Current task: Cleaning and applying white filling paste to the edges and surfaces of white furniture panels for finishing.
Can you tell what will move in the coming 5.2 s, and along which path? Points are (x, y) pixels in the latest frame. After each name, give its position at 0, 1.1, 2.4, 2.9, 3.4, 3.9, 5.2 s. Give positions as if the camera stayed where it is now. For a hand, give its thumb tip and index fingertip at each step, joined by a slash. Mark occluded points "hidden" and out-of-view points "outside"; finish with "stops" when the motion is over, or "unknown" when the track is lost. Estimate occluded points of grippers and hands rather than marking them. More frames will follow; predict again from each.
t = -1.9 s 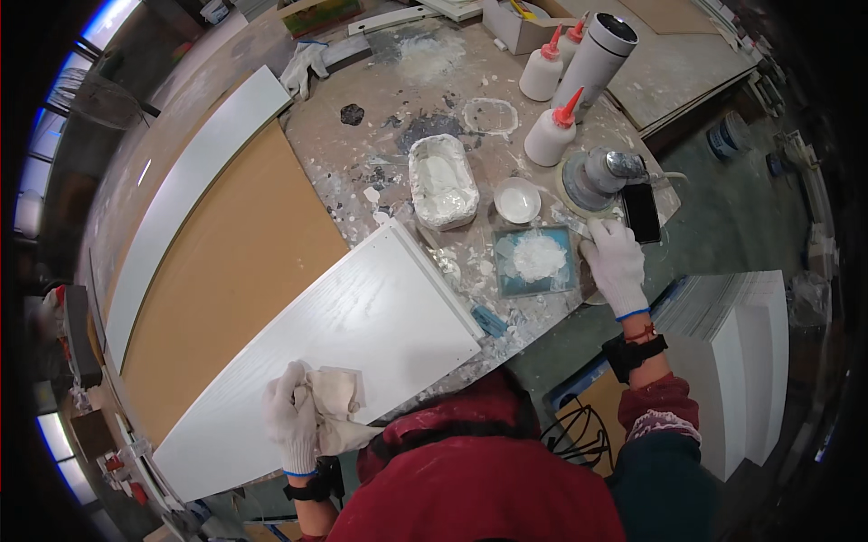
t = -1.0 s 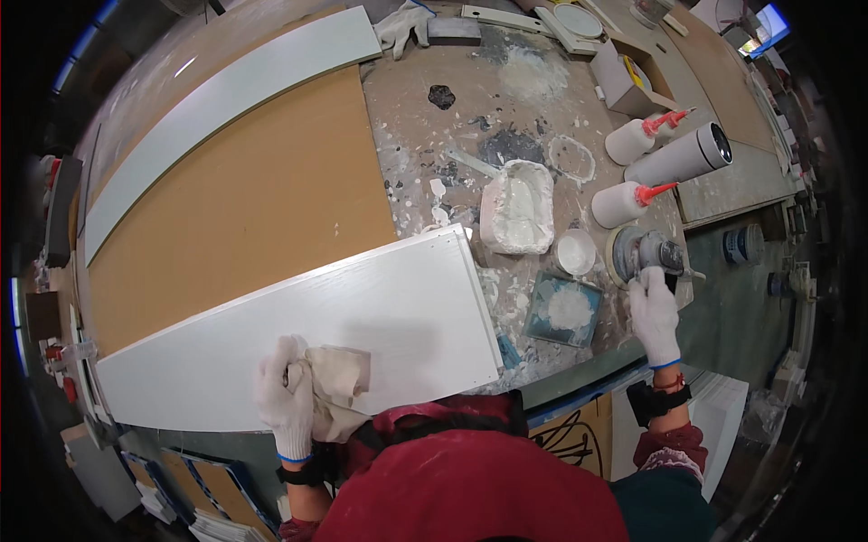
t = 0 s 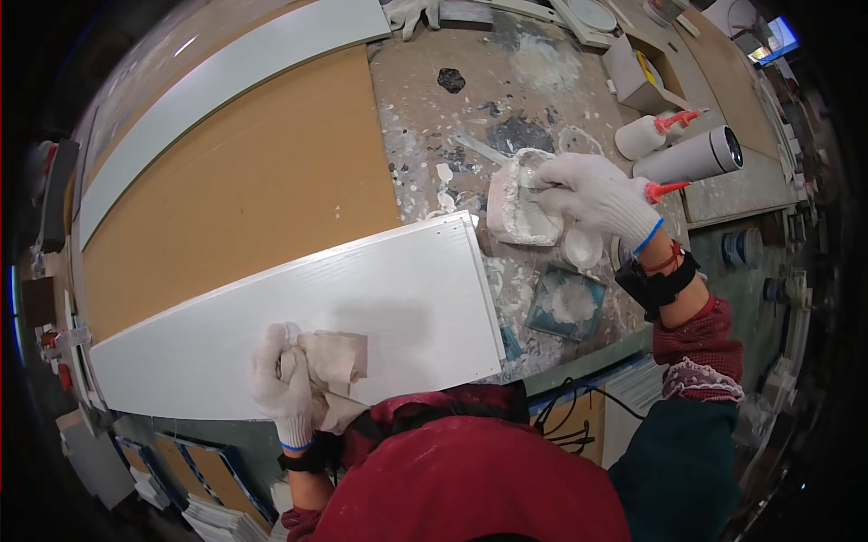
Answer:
off-white cloth rag: (331, 377) (331, 369) (352, 360) (248, 443) (177, 464) (117, 395) (123, 376)
small metal putty blade: (534, 194) (547, 203) hidden hidden (163, 353) (126, 403) (121, 403)
left hand: (295, 354)/(276, 331) (293, 345)/(276, 325) (328, 322)/(315, 306) (215, 419)/(221, 401) (158, 439)/(148, 426) (107, 376)/(105, 365) (111, 357)/(104, 346)
right hand: (548, 199)/(541, 183) (568, 205)/(568, 207) (494, 331)/(482, 308) (217, 355)/(223, 339) (168, 365)/(165, 349) (129, 406)/(124, 400) (125, 412)/(117, 403)

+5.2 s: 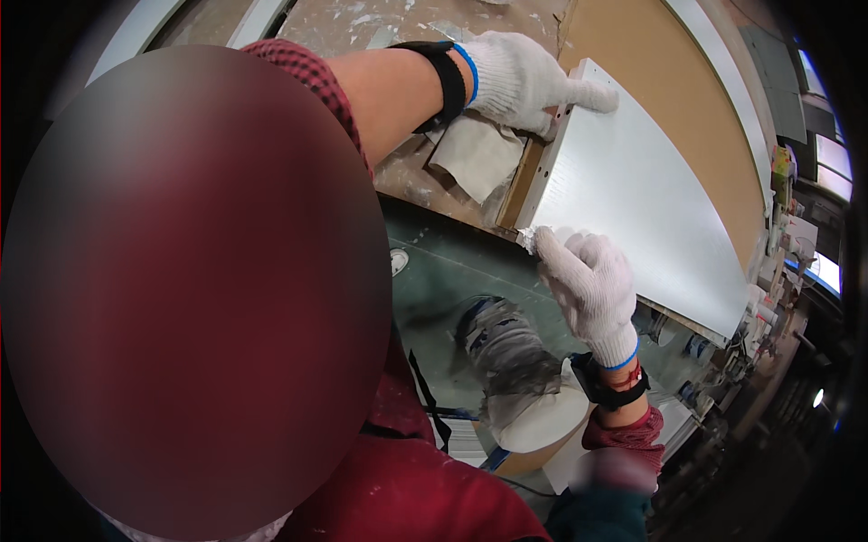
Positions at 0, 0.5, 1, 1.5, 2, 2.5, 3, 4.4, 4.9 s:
off-white cloth rag: (479, 153) (477, 155) (479, 155) (483, 155) (484, 154) (484, 156) (482, 154) (448, 143) (445, 143)
small metal putty blade: (528, 240) (517, 264) (528, 244) (531, 247) (538, 254) (540, 264) (533, 259) (521, 265) (497, 241)
left hand: (542, 111)/(601, 104) (546, 110)/(605, 101) (545, 109)/(607, 102) (545, 107)/(604, 102) (549, 108)/(605, 101) (567, 124)/(604, 101) (561, 124)/(610, 97) (550, 134)/(592, 107) (549, 134)/(599, 104)
right hand: (552, 273)/(538, 238) (551, 286)/(531, 260) (553, 272)/(536, 241) (553, 274)/(541, 244) (547, 290)/(537, 263) (552, 289)/(542, 265) (555, 286)/(544, 265) (492, 286)/(528, 267) (470, 267)/(506, 244)

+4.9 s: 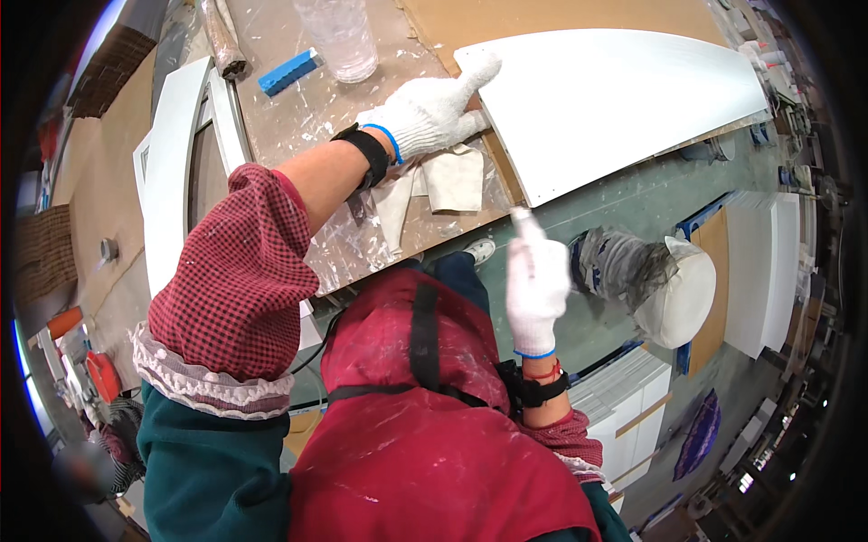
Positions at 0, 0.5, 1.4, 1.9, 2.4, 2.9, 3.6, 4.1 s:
small metal putty blade: (518, 214) (540, 206) (544, 205) (537, 239) (540, 206) (537, 236) (542, 247) (534, 199)
right hand: (517, 245)/(525, 212) (544, 243)/(550, 210) (555, 229)/(552, 202) (553, 265)/(546, 236) (557, 235)/(549, 202) (560, 259)/(542, 230) (561, 269)/(548, 246) (551, 227)/(544, 198)

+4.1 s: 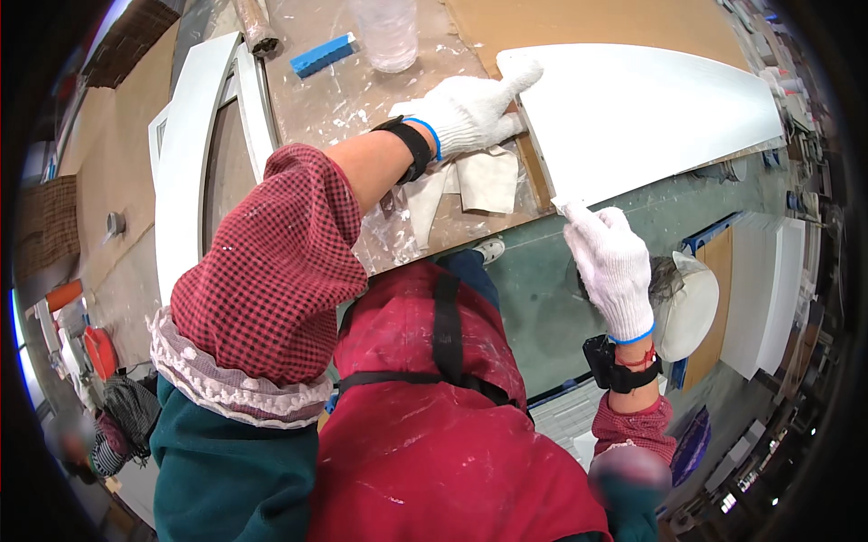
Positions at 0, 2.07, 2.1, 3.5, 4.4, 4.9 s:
off-white cloth rag: (465, 184) (467, 184) (467, 183) (523, 174) (518, 267) (575, 251)
small metal putty blade: (562, 206) (558, 262) (565, 256) (606, 98) (597, 91) (599, 92)
left hand: (526, 120)/(530, 74) (525, 118)/(534, 73) (525, 117)/(533, 72) (544, 207)/(545, 191) (503, 263)/(497, 262) (558, 188)/(527, 175)
right hand: (575, 234)/(571, 206) (582, 273)/(574, 268) (585, 270)/(575, 264) (622, 115)/(608, 97) (614, 113)/(597, 95) (614, 111)/(599, 95)

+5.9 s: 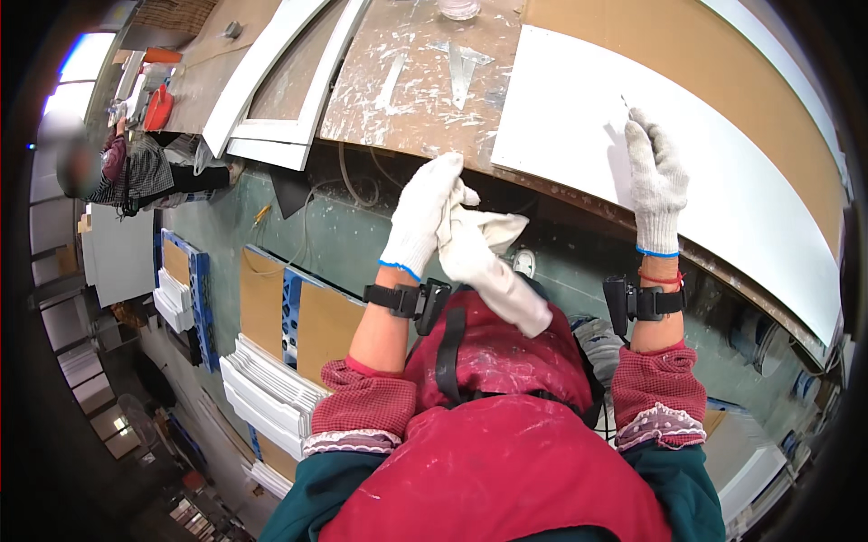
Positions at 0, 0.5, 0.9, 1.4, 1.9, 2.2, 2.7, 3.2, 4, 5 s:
off-white cloth rag: (486, 260) (515, 238) (473, 247) (454, 165) (453, 182) (462, 256) (474, 252) (484, 249) (489, 236) (499, 246)
small metal putty blade: (627, 106) (634, 102) (643, 110) (651, 112) (654, 112) (644, 111) (634, 111) (623, 102) stops
left hand: (451, 161)/(462, 166) (539, 152)/(516, 141) (473, 116)/(476, 143) (545, 117)/(537, 103) (533, 150)/(528, 144) (453, 182)/(447, 188) (494, 136)/(483, 149) (506, 122)/(487, 133) (496, 119)/(493, 141) (518, 139)/(507, 160)
right hand: (630, 127)/(634, 116) (636, 124)/(641, 112) (643, 131)/(648, 121) (651, 131)/(653, 121) (655, 132)/(658, 120) (646, 132)/(651, 121) (636, 131)/(641, 119) (626, 123)/(634, 112) stops

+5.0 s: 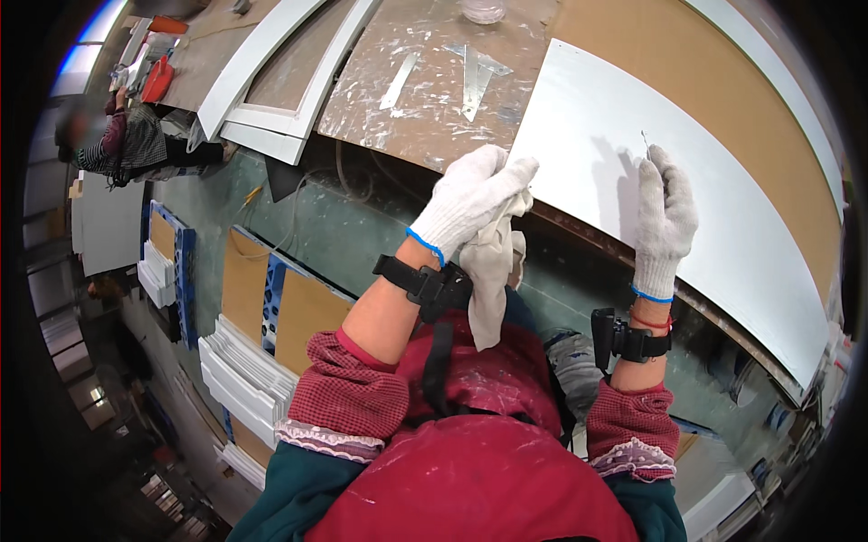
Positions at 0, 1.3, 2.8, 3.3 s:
off-white cloth rag: (492, 264) (344, 61) (400, 61) (400, 61)
small metal putty blade: (646, 140) (649, 138) (293, 193) (285, 135)
left hand: (529, 164)/(514, 182) (456, 39)/(424, 16) (299, 188)/(324, 197) (300, 132)/(316, 144)
right hand: (646, 164)/(654, 150) (645, 162)/(651, 152) outside outside

